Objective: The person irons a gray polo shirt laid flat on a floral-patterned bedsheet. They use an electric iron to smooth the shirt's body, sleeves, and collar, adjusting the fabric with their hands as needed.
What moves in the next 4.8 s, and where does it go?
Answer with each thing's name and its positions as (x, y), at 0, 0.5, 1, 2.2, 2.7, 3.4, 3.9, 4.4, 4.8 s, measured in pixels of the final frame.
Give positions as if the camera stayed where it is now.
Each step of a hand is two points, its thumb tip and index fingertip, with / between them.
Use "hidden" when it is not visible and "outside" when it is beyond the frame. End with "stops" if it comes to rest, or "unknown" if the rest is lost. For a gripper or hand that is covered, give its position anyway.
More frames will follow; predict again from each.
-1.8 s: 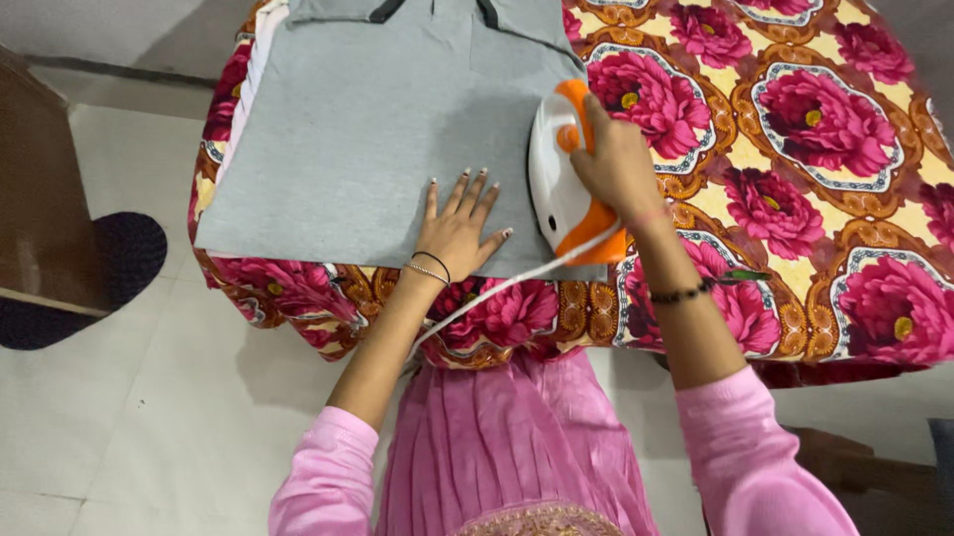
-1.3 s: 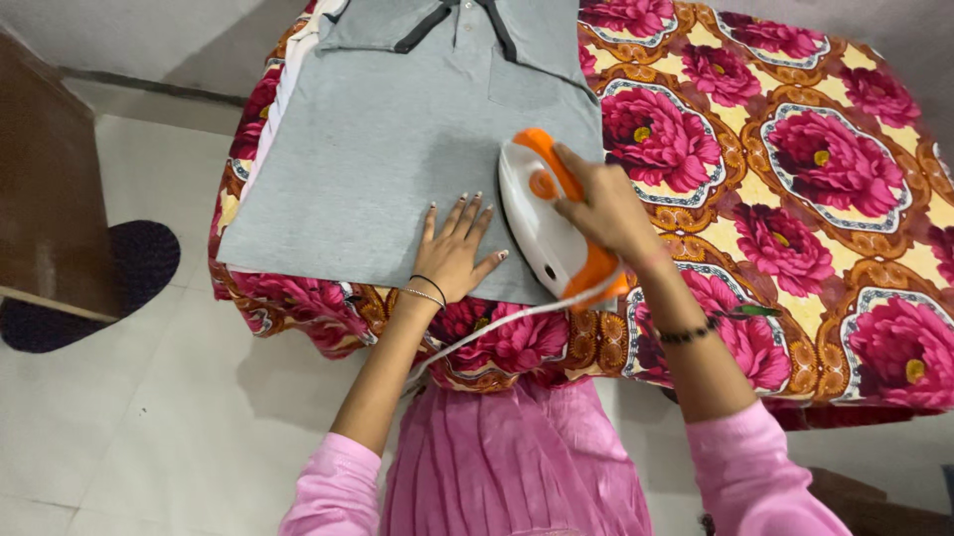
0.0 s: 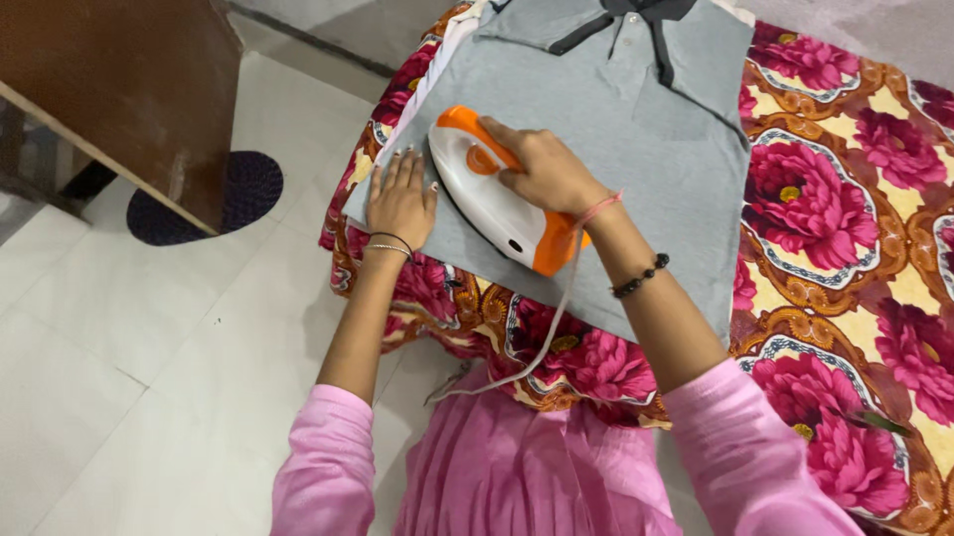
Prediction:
white and orange electric iron: (502, 191) (451, 210) (431, 217) (687, 229) (714, 284) (762, 143) (734, 62) (705, 64) (704, 69)
left hand: (433, 185)/(417, 154) (364, 200)/(357, 163) (333, 204)/(307, 167) (574, 188)/(569, 145) (636, 255)/(637, 211) (653, 150)/(658, 111) (665, 118)/(665, 102) (648, 117)/(650, 75) (639, 108)/(648, 67)
right hand: (503, 178)/(482, 114) (451, 202)/(413, 141) (439, 213)/(394, 154) (700, 224)/(717, 163) (726, 275)/(764, 219) (778, 115)/(819, 53) (748, 15)/outside (717, 13)/outside (713, 25)/(734, 11)

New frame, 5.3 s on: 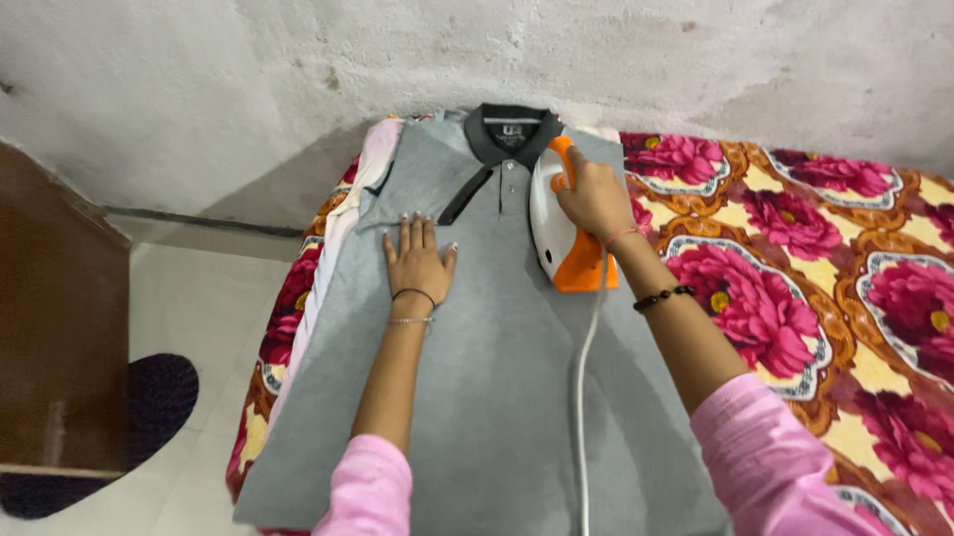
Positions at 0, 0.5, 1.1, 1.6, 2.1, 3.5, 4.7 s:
white and orange electric iron: (569, 213) (564, 296) (553, 415) (624, 453) (548, 448) (435, 188) (479, 166)
left hand: (453, 248)/(426, 218) (451, 309)/(431, 268) (424, 469)/(410, 403) (421, 491)/(401, 413) (410, 498)/(396, 422) (404, 267)/(390, 237) (449, 237)/(442, 209)
right hand: (559, 181)/(568, 154) (561, 285)/(570, 229) (565, 423)/(581, 358) (636, 460)/(656, 393) (563, 462)/(571, 384) (434, 193)/(428, 146) (479, 167)/(480, 123)

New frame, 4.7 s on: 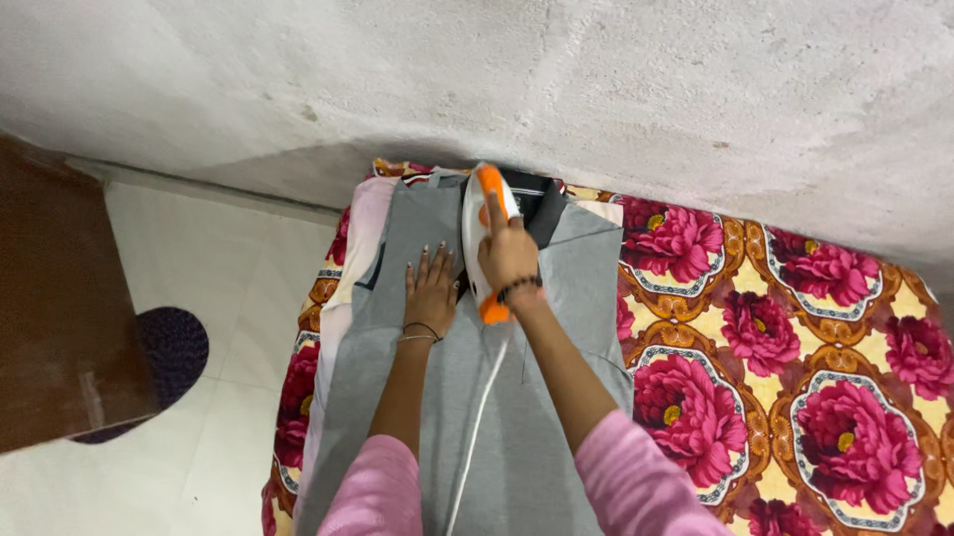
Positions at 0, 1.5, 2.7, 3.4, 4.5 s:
white and orange electric iron: (490, 241) (605, 310) (556, 522) (422, 518) (322, 535)
left hand: (456, 287)/(450, 253) (536, 339)/(537, 300) (420, 511)/(406, 465) (369, 497)/(343, 456) (311, 506)/(297, 473)
right hand: (491, 240)/(497, 190) (612, 309)/(633, 267) (565, 533)/(585, 494) (435, 525)/(425, 487) outside/(300, 514)

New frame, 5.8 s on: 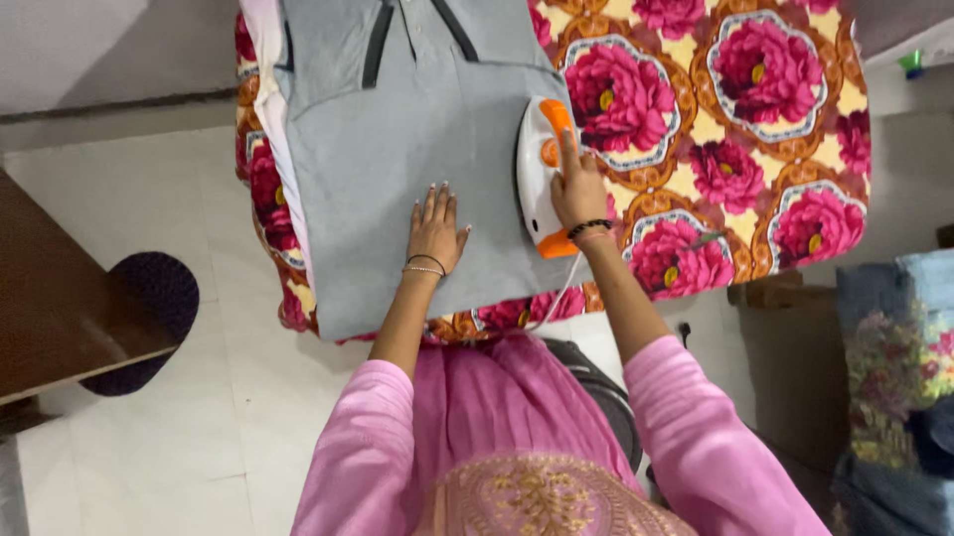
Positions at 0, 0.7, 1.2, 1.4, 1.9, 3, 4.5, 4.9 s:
white and orange electric iron: (550, 176) (407, 151) (391, 163) (453, 140) (570, 180) (365, 205) (408, 269) (521, 239)
left hand: (467, 229)/(451, 195) (343, 184)/(301, 165) (330, 190)/(293, 173) (332, 193)/(295, 175) (467, 225)/(444, 192) (357, 285)/(316, 266) (298, 294)/(289, 293) (408, 272)/(395, 234)
right hand: (563, 177)/(571, 129) (420, 168)/(392, 125) (415, 177)/(375, 149) (469, 157)/(451, 112) (583, 197)/(586, 149) (373, 206)/(351, 162) (433, 271)/(397, 242) (539, 248)/(537, 205)

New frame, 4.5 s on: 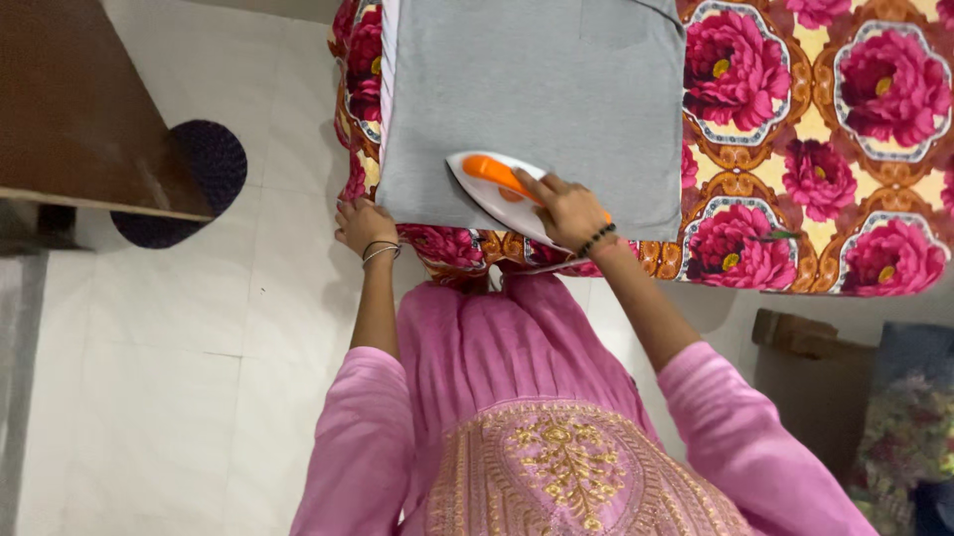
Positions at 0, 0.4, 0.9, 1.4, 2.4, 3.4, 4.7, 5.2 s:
white and orange electric iron: (517, 198) (630, 204) (690, 226) (703, 229) (528, 116) (692, 108) (493, 135) (586, 164)
left hand: (376, 207)/(367, 205) (496, 212)/(500, 169) (571, 258)/(580, 210) (552, 245)/(559, 219) (473, 129)/(457, 94) (584, 143)/(576, 105) (427, 189)/(410, 162) (418, 195)/(401, 165)
right hand: (539, 209)/(519, 167) (643, 218)/(660, 172) (703, 242)/(736, 200) (713, 239)/(751, 198) (532, 130)/(527, 78) (699, 123)/(736, 75) (506, 149)/(486, 106) (603, 168)/(609, 123)

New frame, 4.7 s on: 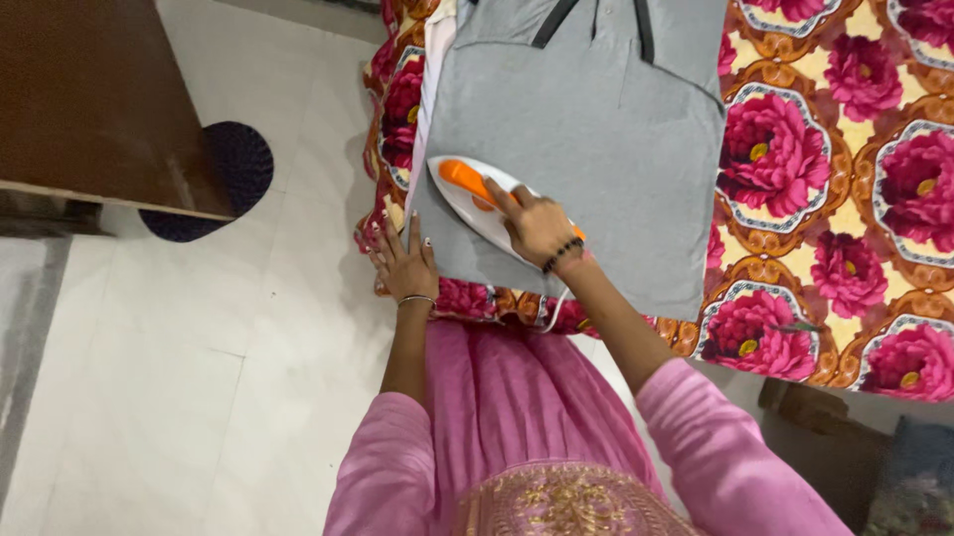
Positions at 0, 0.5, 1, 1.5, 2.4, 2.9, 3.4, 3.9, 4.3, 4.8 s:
white and orange electric iron: (495, 208) (587, 242) (712, 279) (743, 78) (700, 9) outside (617, 2) (597, 13) (563, 21) (554, 37)
left hand: (427, 243)/(412, 215) (417, 249)/(403, 217) (587, 282)/(597, 240) (632, 140)/(632, 101) (632, 87)/(638, 43) (541, 64)/(531, 25) (531, 73)/(522, 33) (536, 73)/(526, 34) (505, 85)/(494, 47) (497, 90)/(494, 53)
right hand: (507, 222)/(490, 181) (604, 248)/(614, 207) (725, 290)/(765, 254) (752, 87)/(808, 31) (707, 4)/outside outside outside (601, 12)/outside (571, 30)/outside (561, 40)/outside

